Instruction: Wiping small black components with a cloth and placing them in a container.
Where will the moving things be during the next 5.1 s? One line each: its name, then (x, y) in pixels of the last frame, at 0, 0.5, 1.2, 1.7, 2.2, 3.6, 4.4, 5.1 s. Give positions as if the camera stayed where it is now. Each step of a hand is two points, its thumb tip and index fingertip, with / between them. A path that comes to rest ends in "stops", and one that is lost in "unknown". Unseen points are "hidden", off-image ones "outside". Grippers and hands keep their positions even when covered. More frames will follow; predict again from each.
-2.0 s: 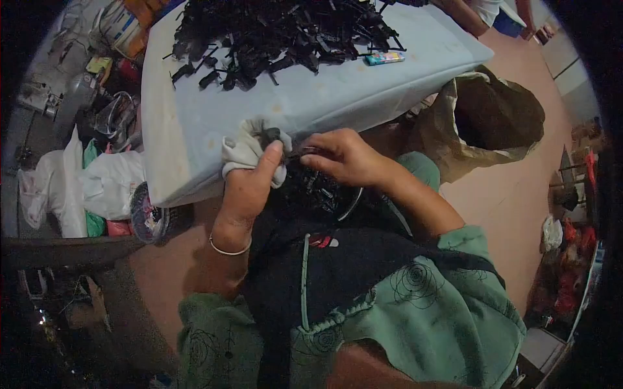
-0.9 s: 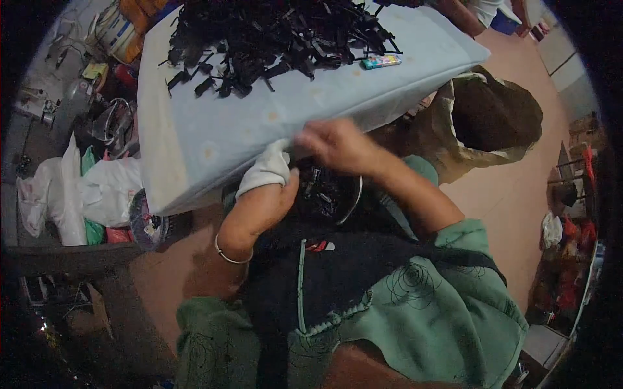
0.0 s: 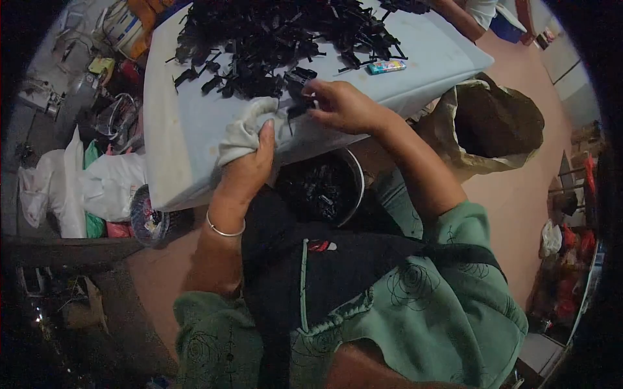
white cloth: (247, 130) (248, 115) (244, 117) (239, 113) (241, 124) (256, 165) (247, 147) (256, 160)
small black plastic component: (300, 108) (281, 102) (275, 104) (267, 99) (261, 114) hidden hidden hidden
small black plastic component: hidden hidden hidden hidden (283, 103) (278, 122) (282, 130) (283, 141)
left hand: (269, 124)/(271, 109) (275, 111)/(275, 96) (275, 113)/(271, 98) (272, 108)/(265, 90) (259, 119)/(262, 100) (255, 138)/(269, 134) (274, 138)/(277, 125) (285, 151)/(280, 133)
right hand: (312, 111)/(307, 93) (295, 110)/(293, 91) (280, 112)/(286, 118) (285, 109)/(288, 112) (283, 139)/(285, 133) (293, 125)/(286, 108) (283, 157)/(292, 143) (285, 142)/(290, 151)

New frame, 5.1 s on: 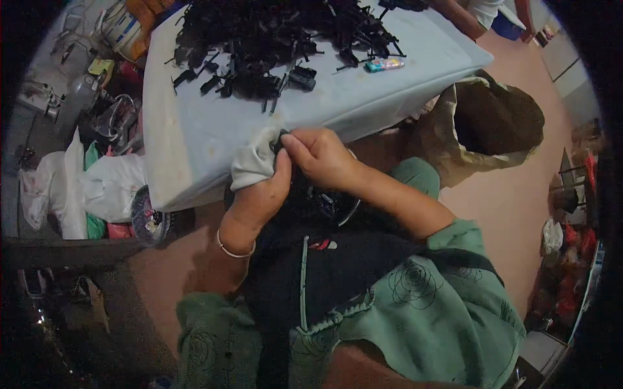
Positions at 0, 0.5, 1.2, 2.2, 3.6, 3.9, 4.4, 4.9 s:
white cloth: (255, 159) (260, 165) (251, 151) (264, 161) (251, 146) (252, 153) (258, 161) (260, 162)
small black plastic component: (302, 78) (302, 78) (302, 78) (302, 78) (288, 131) (285, 135) (288, 140) (290, 143)
left hand: (284, 150)/(278, 133) (284, 155)/(280, 134) (274, 142)/(276, 133) (285, 156)/(284, 139) (281, 133)/(283, 124) (289, 145)/(289, 136) (287, 149)/(285, 136) (290, 155)/(287, 140)
right hand: (284, 141)/(289, 150) (285, 144)/(290, 155) (306, 152)/(300, 142) (293, 136)/(303, 141) (282, 171)/(288, 157) (296, 133)/(304, 139) (291, 143)/(300, 153) (294, 146)/(304, 159)

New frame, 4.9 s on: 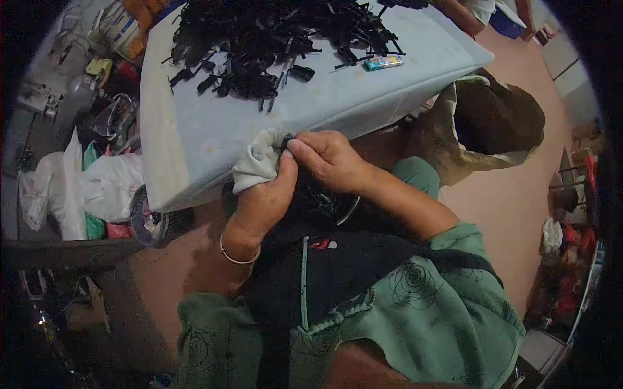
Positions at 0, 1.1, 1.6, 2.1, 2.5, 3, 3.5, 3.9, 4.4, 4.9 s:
white cloth: (257, 161) (264, 154) (265, 157) (263, 160) (249, 144) (257, 158) (260, 166) (249, 153) (261, 157) (264, 160)
small black plastic component: (302, 73) (302, 73) (302, 73) (303, 71) (297, 140) (297, 141) (290, 145) (275, 140) (287, 149) (285, 149)
left hand: (287, 154)/(284, 140) (283, 150)/(292, 139) (288, 156)/(289, 136) (291, 160)/(287, 137) (280, 142)/(283, 123) (292, 151)/(290, 135) (290, 157)/(286, 138) (284, 148)/(279, 133) (285, 152)/(289, 136) (288, 155)/(288, 136)
right hand: (291, 145)/(301, 158) (299, 150)/(302, 142) (293, 151)/(304, 159) (309, 78)/(320, 69) (314, 143)/(315, 125) (294, 149)/(306, 144) (291, 145)/(300, 159) (299, 153)/(302, 157) (295, 155)/(300, 150) (293, 153)/(302, 159)

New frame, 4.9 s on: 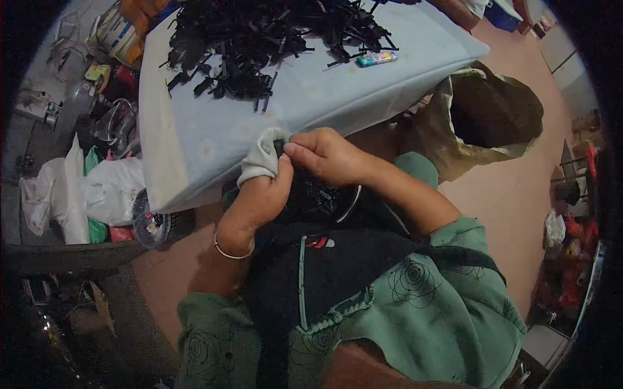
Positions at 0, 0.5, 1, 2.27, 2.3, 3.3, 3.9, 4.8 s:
white cloth: (260, 159) (260, 163) (232, 154) (236, 159) (236, 161) (250, 170) (244, 167) (244, 163)
small black plastic component: hidden hidden (261, 78) (277, 142) (277, 145) (274, 157) (270, 153) (267, 156)
left hand: (283, 154)/(283, 135) (283, 162)/(280, 143) (262, 146)/(260, 134) (271, 155)/(272, 141) (272, 156)/(272, 141) (277, 166)/(269, 147) (267, 164)/(258, 143) (261, 161)/(263, 160)
right hand: (288, 152)/(298, 157) (281, 153)/(292, 165) (257, 73)/(271, 71) (276, 155)/(296, 149) (276, 155)/(295, 151) (280, 161)/(290, 167) (274, 161)/(281, 169) (279, 168)/(286, 161)

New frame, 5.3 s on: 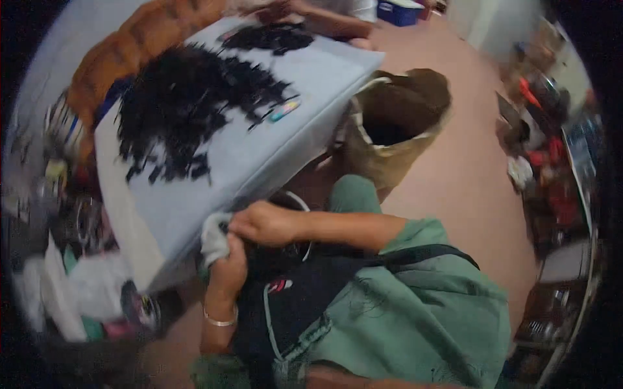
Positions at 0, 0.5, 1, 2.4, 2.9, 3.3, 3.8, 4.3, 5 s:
white cloth: (214, 238) (219, 239) (194, 242) (191, 231) (194, 236) (190, 233) (202, 232) (215, 235) (179, 167)
small black plastic component: (199, 171) (199, 171) (197, 174) (209, 212) (207, 213) (198, 215) (212, 219) hidden hidden
small black plastic component: hidden hidden hidden hidden hidden (194, 163) (194, 163) (194, 163) (217, 173)
left hand: (227, 237)/(225, 225) (233, 233)/(227, 217) (214, 228)/(209, 222) (210, 224)/(205, 213) (211, 223)/(199, 210) (208, 220)/(214, 218) (221, 223)/(216, 208) (236, 228)/(226, 209) (196, 154)/(194, 143)
right hand: (232, 229)/(238, 230) (232, 230)/(240, 233) (209, 175)/(210, 173) (213, 218)/(223, 210) (207, 215)/(216, 221) (238, 223)/(240, 213) (230, 216)/(238, 214) (231, 216)/(241, 218) (235, 174)/(232, 162)

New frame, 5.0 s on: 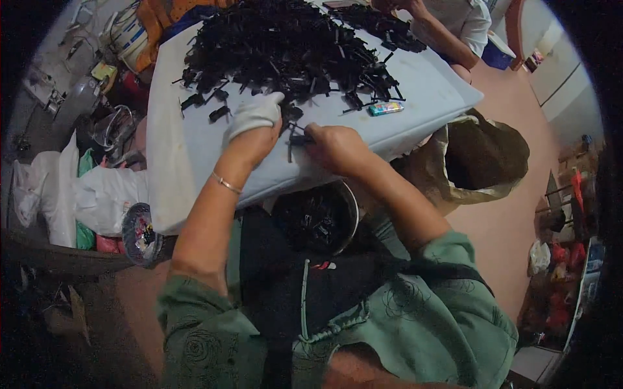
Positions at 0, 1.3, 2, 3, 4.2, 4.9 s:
white cloth: (253, 114) (220, 164) (257, 203) (253, 195) (273, 201) (263, 189)
small black plastic component: (299, 140) (263, 173) (293, 205) (277, 190) hidden hidden
small black plastic component: hidden (312, 136) (312, 136) (312, 136) (312, 136) (297, 188)
bunch of black plastic components: (290, 109) (272, 151) stops
left hand: (278, 108)/(279, 96) (234, 140)/(243, 130) (289, 200)/(292, 185) (284, 190)/(281, 175) (304, 204)/(302, 179) (295, 180)/(291, 170)
right hand: (311, 146)/(312, 133) (284, 187)/(283, 156) (303, 214)/(304, 193) (309, 205)/(310, 200) (318, 146)/(325, 144) (307, 207)/(302, 189)

